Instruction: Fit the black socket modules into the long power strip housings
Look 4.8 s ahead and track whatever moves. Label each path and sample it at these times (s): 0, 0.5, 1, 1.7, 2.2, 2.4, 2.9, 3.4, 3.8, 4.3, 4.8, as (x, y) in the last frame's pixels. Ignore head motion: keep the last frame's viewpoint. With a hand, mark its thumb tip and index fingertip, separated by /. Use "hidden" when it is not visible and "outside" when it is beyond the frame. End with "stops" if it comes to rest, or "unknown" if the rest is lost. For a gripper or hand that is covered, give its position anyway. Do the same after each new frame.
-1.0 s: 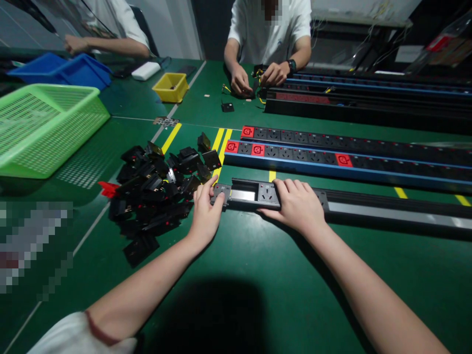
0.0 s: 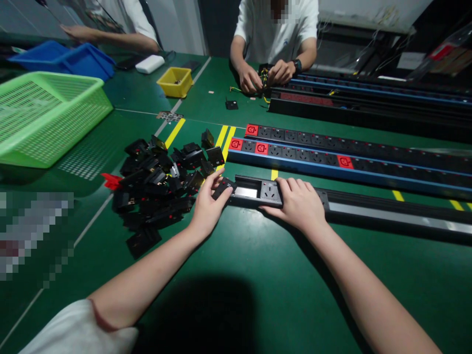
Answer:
black socket module: (223, 189) (226, 184) (229, 184) (232, 186) (240, 187) (241, 187) (240, 187) (252, 189) stops
left hand: (230, 188)/(225, 170) (225, 172)/(226, 172) (227, 174)/(227, 173) (235, 180)/(233, 170) (243, 187)/(238, 172) (244, 187)/(237, 171) (244, 188)/(234, 174) (246, 189)/(237, 187) (247, 194)/(237, 188) (226, 174)/(236, 183) (222, 172)/(234, 179)
right hand: (262, 207)/(278, 182) (261, 206)/(279, 187) (249, 204)/(266, 186) (249, 203)/(266, 184) (249, 204)/(265, 183) (250, 203)/(266, 182) (251, 204)/(264, 182) (254, 206)/(256, 171) (256, 205)/(247, 176) stops

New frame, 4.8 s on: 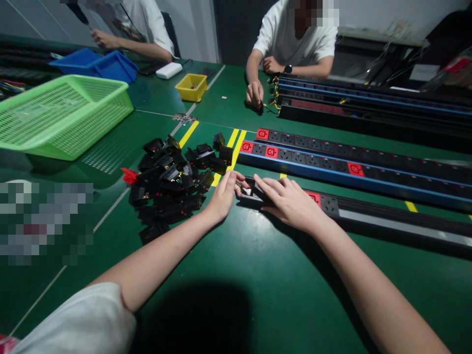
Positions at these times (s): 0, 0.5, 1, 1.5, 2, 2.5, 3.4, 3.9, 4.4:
black socket module: hidden (218, 168) (218, 168) (218, 168) (218, 168) (220, 171) (229, 172) (232, 174) (233, 176)
red socket module: (313, 200) (313, 200) (328, 204) stops
left hand: (233, 172)/(243, 180) (237, 173)/(245, 183) (246, 181)/(246, 184) (243, 183)/(244, 183) (233, 180)/(235, 174) (231, 180)/(232, 170) (236, 180)/(225, 161) (237, 181)/(227, 163) (240, 183)/(228, 165)
right hand: (264, 207)/(255, 178) (266, 211)/(253, 189) (265, 205)/(266, 194) stops

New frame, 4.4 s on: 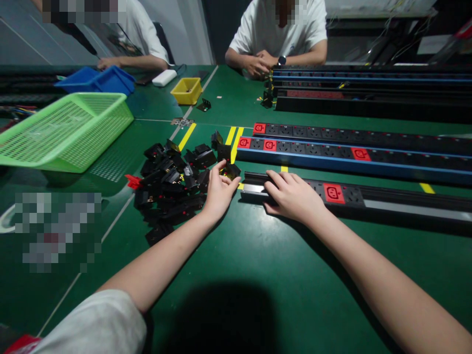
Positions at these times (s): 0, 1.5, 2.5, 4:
black socket module: (231, 172) (225, 169) (233, 181) (240, 182)
left hand: (240, 179)/(226, 162) (238, 174)/(221, 160) (228, 170)/(236, 167) (243, 178)/(243, 167)

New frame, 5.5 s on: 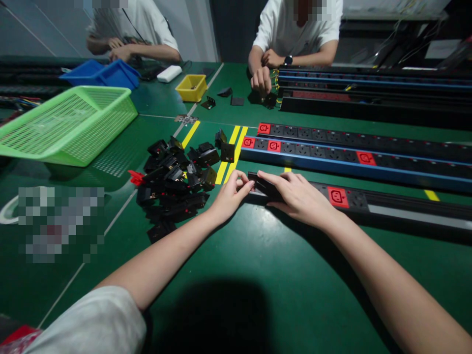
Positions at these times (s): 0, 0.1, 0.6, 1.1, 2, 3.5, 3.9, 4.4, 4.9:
black socket module: (264, 186) (264, 187) (267, 186) (271, 189) (278, 191) hidden hidden hidden hidden
black socket module: (228, 152) (228, 152) (228, 152) (228, 152) (228, 152) (226, 163) (228, 166) (231, 175) hidden
red socket module: (338, 197) (338, 197) (338, 197) (341, 197) (364, 201) stops
left hand: (253, 183)/(247, 184) (253, 183)/(247, 183) (254, 183)/(247, 182) (238, 172)/(238, 174) (248, 179)/(242, 174) (237, 158)/(236, 153) (238, 177)/(232, 157) (240, 186)/(237, 157) (240, 182)/(242, 157)
right hand: (271, 202)/(260, 173) (271, 202)/(259, 174) (271, 203)/(260, 175) (271, 202)/(255, 185) (273, 201)/(273, 192) stops

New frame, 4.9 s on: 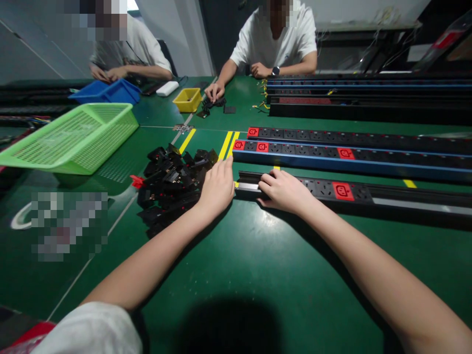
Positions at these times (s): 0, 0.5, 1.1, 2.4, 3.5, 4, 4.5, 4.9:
black socket module: hidden hidden (229, 175) (231, 179) (237, 181) (236, 181) (236, 181) (241, 180)
left hand: (231, 180)/(232, 158) (227, 179)/(230, 161) (231, 174)/(230, 165) (227, 168)/(234, 168) (234, 174)/(238, 168) (237, 177)/(235, 167) (236, 177)/(235, 165) (244, 184)/(240, 163)
right hand: (260, 198)/(264, 189) (260, 197)/(264, 190) (259, 197)/(263, 189) (260, 197)/(264, 190) (261, 197)/(261, 169) (260, 197)/(260, 173) stops

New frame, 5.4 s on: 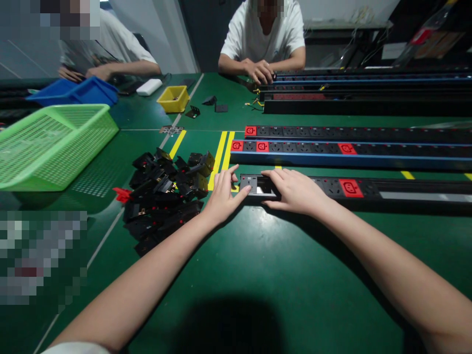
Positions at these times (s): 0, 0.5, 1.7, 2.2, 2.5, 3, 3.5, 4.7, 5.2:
black socket module: (249, 184) (256, 185) (267, 185) (271, 187) (271, 187) (276, 188) (276, 188) hidden hidden
red socket module: (350, 188) (350, 188) (350, 188) (350, 188) (351, 188) (359, 189) (372, 189) stops
left hand: (249, 188)/(240, 168) (250, 189)/(239, 180) (237, 175)/(234, 174) (237, 176)/(234, 174) (238, 176)/(234, 174) (238, 177)/(234, 174) (237, 178)/(235, 174) (227, 178)/(226, 175) (226, 178)/(224, 173)
right hand: (266, 201)/(264, 176) (268, 204)/(258, 170) (267, 204)/(253, 174) (269, 204)/(251, 186) (269, 204)/(252, 188) (268, 202)/(262, 191) (268, 203)/(274, 196) stops

